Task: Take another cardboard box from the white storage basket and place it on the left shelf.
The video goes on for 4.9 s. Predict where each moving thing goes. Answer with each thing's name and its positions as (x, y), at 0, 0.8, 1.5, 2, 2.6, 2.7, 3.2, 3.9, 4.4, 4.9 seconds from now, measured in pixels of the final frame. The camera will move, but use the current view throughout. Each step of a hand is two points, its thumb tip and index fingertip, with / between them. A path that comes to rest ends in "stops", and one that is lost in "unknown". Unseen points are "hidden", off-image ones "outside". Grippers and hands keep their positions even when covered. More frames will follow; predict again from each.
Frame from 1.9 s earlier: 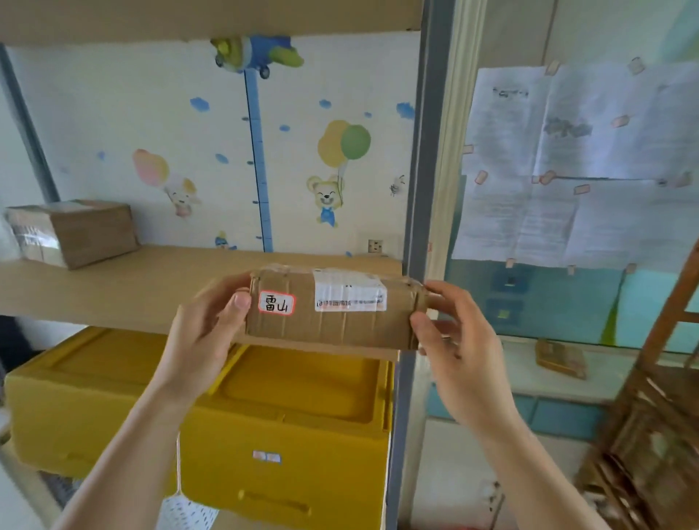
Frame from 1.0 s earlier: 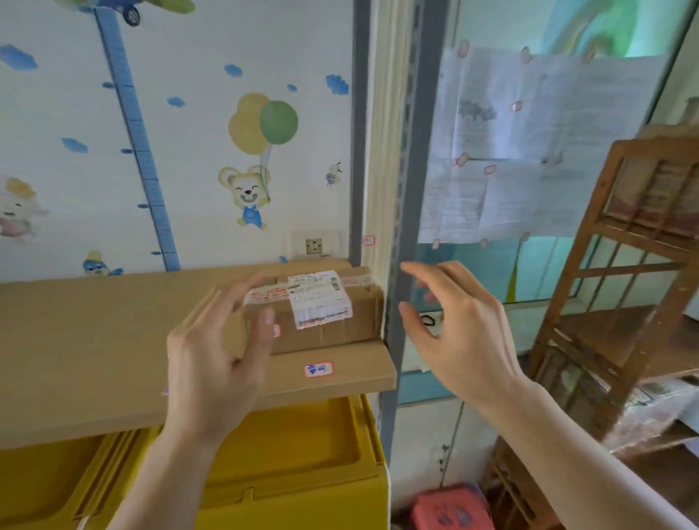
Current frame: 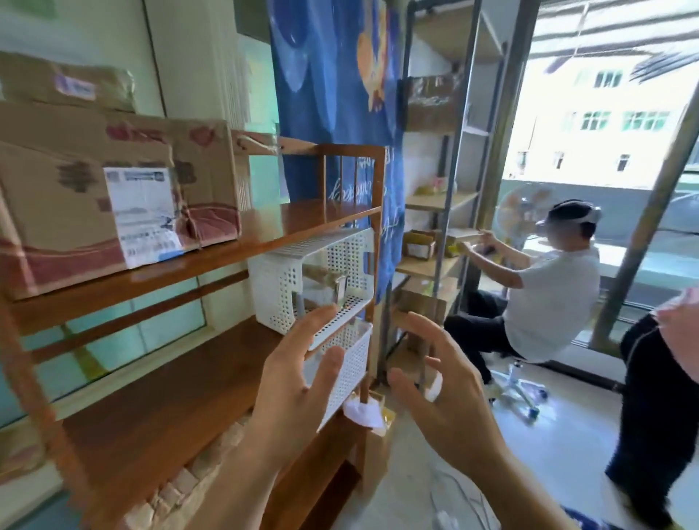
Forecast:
worn cardboard box with clear tape and white label: (324, 287) (332, 274) (363, 292) (226, 351) hidden hidden hidden hidden hidden hidden
left hand: (343, 342)/(341, 308) (325, 271)/(315, 263) (337, 280)/(329, 273) (133, 358)/(146, 345) unknown
right hand: (393, 372)/(399, 319) (329, 280)/(334, 262) (379, 308)/(383, 276) (273, 363)/(279, 305) unknown

